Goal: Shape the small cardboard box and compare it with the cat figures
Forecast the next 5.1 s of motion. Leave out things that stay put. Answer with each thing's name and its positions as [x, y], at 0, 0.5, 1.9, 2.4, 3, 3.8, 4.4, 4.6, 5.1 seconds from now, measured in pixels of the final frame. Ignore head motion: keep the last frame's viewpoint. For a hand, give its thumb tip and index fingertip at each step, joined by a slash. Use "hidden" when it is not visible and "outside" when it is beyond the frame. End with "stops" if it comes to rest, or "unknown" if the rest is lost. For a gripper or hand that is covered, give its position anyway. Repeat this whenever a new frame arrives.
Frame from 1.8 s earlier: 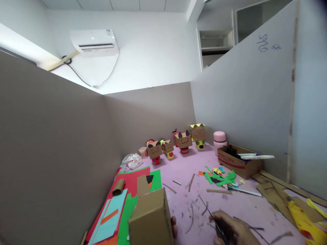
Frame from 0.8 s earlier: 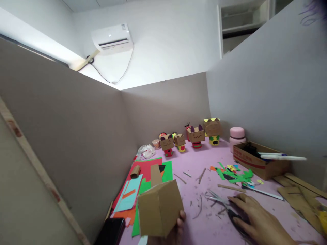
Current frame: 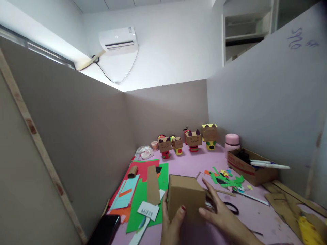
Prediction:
small plain cardboard box: [186, 200] [195, 204] [192, 211] [196, 212] [188, 204] [188, 206] [192, 206] [191, 208] [194, 210]
left hand: [178, 203]/[166, 189] [184, 219]/[171, 194] [194, 219]/[173, 197] [196, 225]/[170, 198] [193, 222]/[174, 198] [171, 212]/[197, 214] [192, 225]/[171, 198] [190, 228]/[172, 198] [191, 223]/[170, 198]
right hand: [202, 206]/[204, 181] [209, 201]/[202, 188] [213, 220]/[214, 200] unknown

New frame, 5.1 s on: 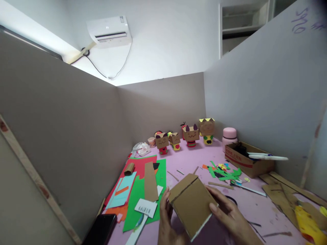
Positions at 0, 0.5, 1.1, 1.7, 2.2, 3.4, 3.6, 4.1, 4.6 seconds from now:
small plain cardboard box: [192, 206] [192, 207] [178, 198] [173, 196] [185, 201] [187, 211] [187, 211] [187, 208] [188, 205]
left hand: [189, 220]/[168, 195] [197, 231]/[170, 190] [164, 208]/[193, 210] [159, 207]/[187, 206] [175, 218]/[173, 195] [178, 230]/[172, 187] [179, 229]/[169, 186] [180, 223]/[167, 183] unknown
right hand: [210, 203]/[203, 188] [214, 203]/[202, 186] [205, 213]/[199, 193] [205, 206]/[200, 195] [212, 196]/[202, 186] [205, 234]/[199, 189] [204, 230]/[200, 189] [209, 237]/[205, 229] [209, 227]/[205, 208]

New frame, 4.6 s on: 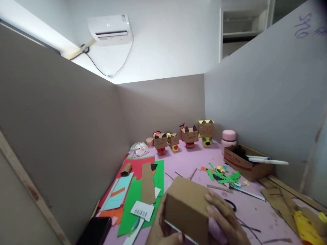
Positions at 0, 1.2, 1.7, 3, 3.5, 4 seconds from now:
small plain cardboard box: [187, 209] [189, 204] [187, 212] [186, 214] [189, 225] [191, 223]
right hand: [208, 232]/[205, 213] [208, 226]/[200, 188] [204, 229]/[201, 192] outside/[198, 194] outside [213, 229]/[216, 216]

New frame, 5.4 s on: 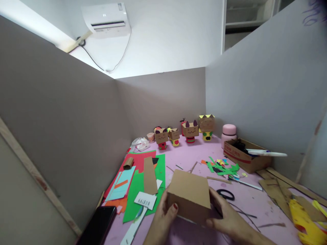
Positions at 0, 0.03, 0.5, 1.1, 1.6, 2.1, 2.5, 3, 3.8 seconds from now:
small plain cardboard box: [189, 197] [189, 197] [192, 197] [179, 187] [182, 193] [195, 192] [194, 193] [197, 207] [189, 207]
right hand: [207, 224]/[194, 184] [208, 223]/[194, 185] [205, 209]/[195, 184] [208, 188]/[206, 179] [208, 192]/[204, 183] [210, 189]/[198, 178] [209, 185]/[200, 181] [208, 231]/[202, 180] [207, 197]/[197, 191]

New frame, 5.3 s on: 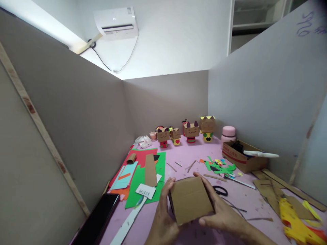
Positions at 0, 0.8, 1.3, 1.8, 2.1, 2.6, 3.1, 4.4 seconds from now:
small plain cardboard box: [191, 201] [188, 195] [186, 198] [191, 205] [188, 200] [192, 203] [190, 207] [201, 208]
left hand: [189, 218]/[171, 184] [185, 208]/[167, 181] unknown
right hand: [201, 223]/[195, 175] [196, 210]/[196, 175] [198, 195]/[193, 177] unknown

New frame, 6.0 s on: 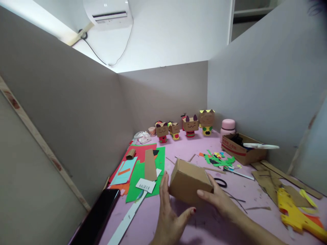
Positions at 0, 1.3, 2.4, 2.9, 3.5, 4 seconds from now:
small plain cardboard box: [190, 182] [186, 186] [188, 187] [186, 191] stops
right hand: [197, 190]/[197, 169] [202, 181]/[192, 174] [197, 205]/[199, 172] [197, 208]/[196, 177] [198, 207]/[196, 170] [203, 213]/[197, 166]

